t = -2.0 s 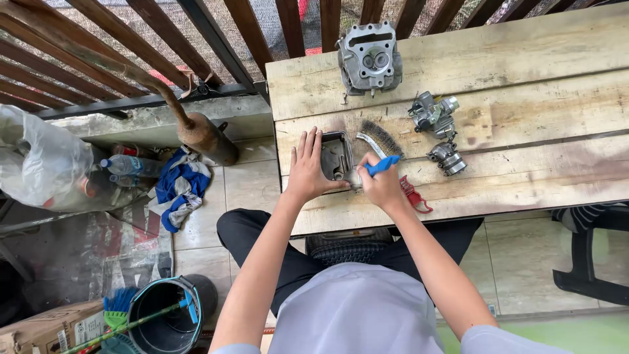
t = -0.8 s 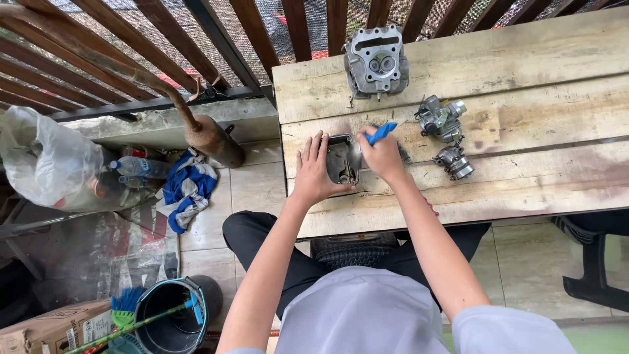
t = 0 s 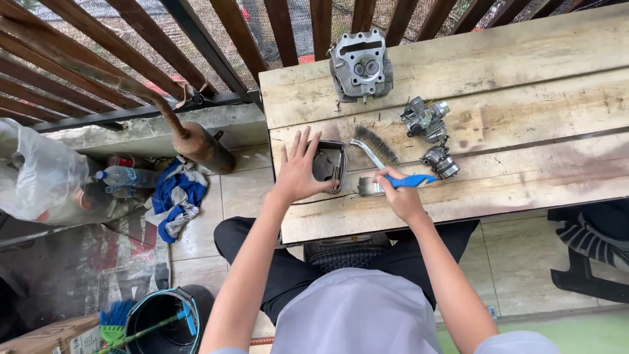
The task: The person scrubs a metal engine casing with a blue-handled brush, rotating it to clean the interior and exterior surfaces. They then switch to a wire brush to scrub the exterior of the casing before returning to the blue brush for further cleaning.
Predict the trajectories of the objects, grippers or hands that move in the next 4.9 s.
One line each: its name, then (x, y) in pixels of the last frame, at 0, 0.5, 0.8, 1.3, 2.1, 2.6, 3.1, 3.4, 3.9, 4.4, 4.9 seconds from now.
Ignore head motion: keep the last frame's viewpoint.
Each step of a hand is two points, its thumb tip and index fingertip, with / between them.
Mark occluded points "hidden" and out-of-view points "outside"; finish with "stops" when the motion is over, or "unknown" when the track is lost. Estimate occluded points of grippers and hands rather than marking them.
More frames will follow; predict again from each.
blue-handled paintbrush: (395, 183) (402, 175) (402, 172) (361, 131) (361, 129) (381, 173) (391, 170) (358, 138) (378, 168) (377, 168) (363, 149)
left hand: (339, 187)/(319, 132) (341, 199)/(331, 139) (343, 193)/(320, 143) (341, 192)/(320, 142) (341, 190)/(320, 140) (340, 193)/(322, 142) (350, 191)/(304, 145) (345, 194)/(306, 146) stops
right hand: (378, 177)/(373, 181) (389, 169)/(387, 165) (388, 161)/(382, 165) (346, 122)/(343, 126) (347, 117)/(340, 120) (364, 174)/(368, 181) (377, 163)/(371, 168) (340, 133)/(342, 138) (365, 166)/(367, 171) (363, 159)/(361, 162) (347, 142)/(349, 148)

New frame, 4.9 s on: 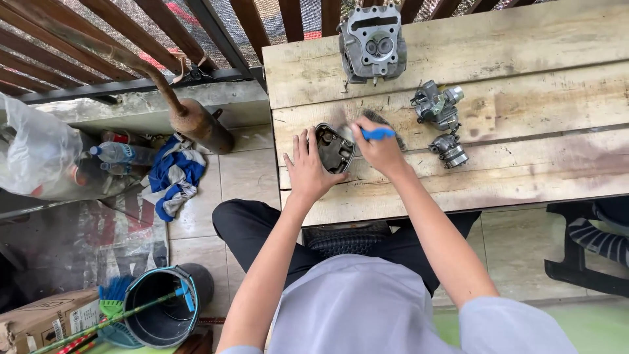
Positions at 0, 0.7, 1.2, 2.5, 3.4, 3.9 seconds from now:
grey metal engine cover: (332, 149) (331, 149) (329, 149) (318, 159) (313, 154) (314, 156)
blue-handled paintbrush: (367, 135) (363, 125) (376, 136) (337, 145) (323, 156) (331, 150)
left hand: (347, 178)/(310, 129) (346, 178)/(310, 128) (345, 178)/(308, 128) (341, 191)/(293, 158) (337, 185)/(293, 158) (337, 186)/(295, 159)
right hand: (350, 126)/(352, 134) (348, 113)/(345, 116) (356, 130)/(359, 127) (331, 144)/(330, 139) (312, 161)/(312, 164) (322, 165)/(322, 171)

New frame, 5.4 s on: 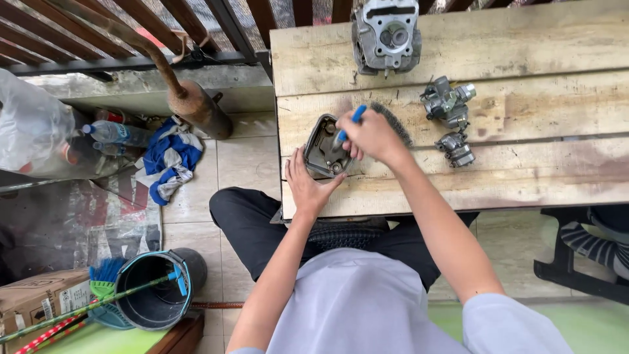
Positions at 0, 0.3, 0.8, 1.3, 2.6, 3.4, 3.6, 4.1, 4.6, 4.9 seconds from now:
grey metal engine cover: (325, 148) (325, 145) (325, 147) (325, 147) (323, 144) (329, 150) (324, 150) (328, 149) (335, 147) (334, 137)
blue-handled paintbrush: (350, 124) (349, 146) (344, 138) (342, 141) (338, 161) (363, 133) (337, 129) (350, 122) (365, 126) (404, 126)
left hand: (345, 177)/(301, 148) (341, 180)/(303, 147) (346, 178)/(303, 146) (346, 177)/(302, 147) (345, 178)/(303, 148) (352, 176)/(298, 144) (349, 178)/(298, 146) (352, 174)/(301, 146) (359, 179)/(319, 134) (354, 147)/(325, 119)
right hand: (342, 118)/(338, 135) (339, 141)/(343, 156) (334, 138)/(335, 142) (335, 142)/(326, 137) (337, 171)/(341, 173) (350, 134)/(357, 130) (331, 130)/(330, 130) (347, 122)/(349, 122) (360, 125)/(363, 127) (404, 124)/(408, 124)

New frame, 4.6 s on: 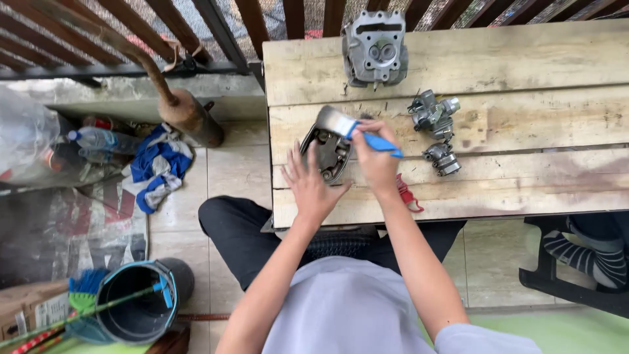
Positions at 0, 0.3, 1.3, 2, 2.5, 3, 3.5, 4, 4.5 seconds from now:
grey metal engine cover: (327, 153) (327, 144) (346, 164) (349, 166) (345, 166) (341, 156) (345, 160) stops
blue-handled paintbrush: (358, 134) (394, 134) (382, 133) (390, 142) (369, 157) (349, 167) (396, 133) (409, 112) (373, 129)
left hand: (350, 185)/(312, 140) (346, 153)/(319, 126) (310, 140)/(346, 157) (303, 139)/(326, 157) (299, 137)/(323, 155) (297, 134)/(323, 154) (324, 131)/(324, 158) (328, 133)/(324, 161) (344, 136)/(351, 148)
right hand: (352, 133)/(355, 134) (395, 133)/(399, 133) (377, 128)/(375, 125) (386, 137)/(384, 141) (364, 151)/(362, 154) (336, 167)/(334, 169) (394, 130)/(391, 133) (405, 108)/(402, 111) (360, 129)/(364, 125)

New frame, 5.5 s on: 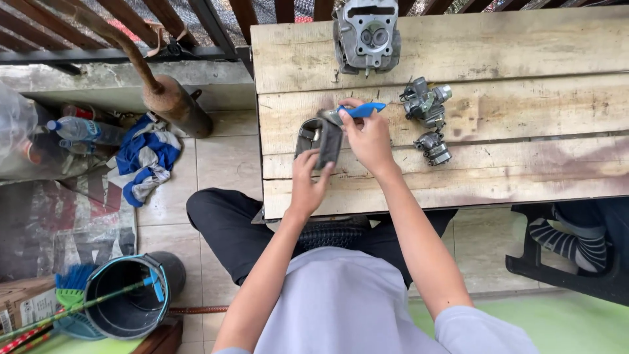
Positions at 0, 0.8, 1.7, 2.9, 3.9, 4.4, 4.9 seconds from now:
grey metal engine cover: (318, 145) (312, 146) (314, 148) (331, 148) (315, 134) (320, 138) (320, 138)
blue-handled paintbrush: (352, 113) (351, 118) (336, 171) (351, 134) (335, 161) (338, 151) (346, 145)
left hand: (333, 163)/(331, 158) (281, 150)/(294, 164) (283, 152)/(296, 165) (334, 136)/(342, 133) (303, 118)/(309, 114) (305, 122)/(310, 120) (307, 122)/(312, 117)
right hand: (344, 113)/(340, 105) (339, 117)/(333, 111) (320, 168)/(312, 158) (335, 132)/(330, 125) (326, 154)/(322, 154) (326, 147)/(323, 148) (336, 144)/(336, 146)

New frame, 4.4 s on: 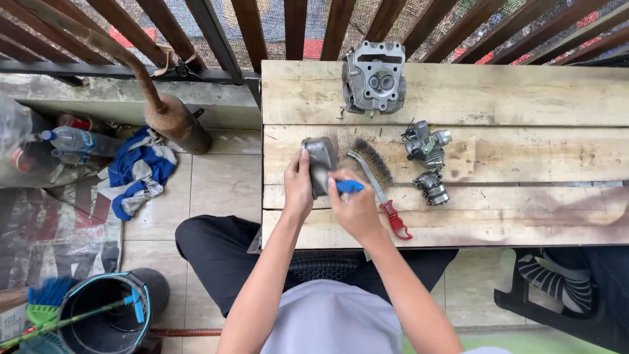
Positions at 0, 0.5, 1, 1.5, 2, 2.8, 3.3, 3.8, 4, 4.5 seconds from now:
grey metal engine cover: (319, 165) (320, 167) (321, 166) (308, 155) (306, 161) (296, 166) stops
blue-handled paintbrush: (341, 185) (349, 179) (357, 175) (349, 214) (360, 211) (347, 217) (364, 203) (382, 197) (373, 192) (372, 202)
left hand: (306, 149)/(311, 146) (309, 151)/(313, 145) (306, 156)/(310, 149) (284, 143)/(288, 138) (276, 159)/(281, 152) (267, 162)/(276, 162) (271, 163)/(280, 162) (271, 161)/(280, 159) stops
right hand: (329, 180)/(326, 181) (340, 178)/(339, 179) (349, 173)/(346, 177) (340, 207)/(338, 207) (352, 200)/(349, 198) (330, 210)/(327, 204) (350, 194)/(347, 190) (371, 188)/(370, 180) (361, 181)/(359, 176) (359, 191)/(354, 186)

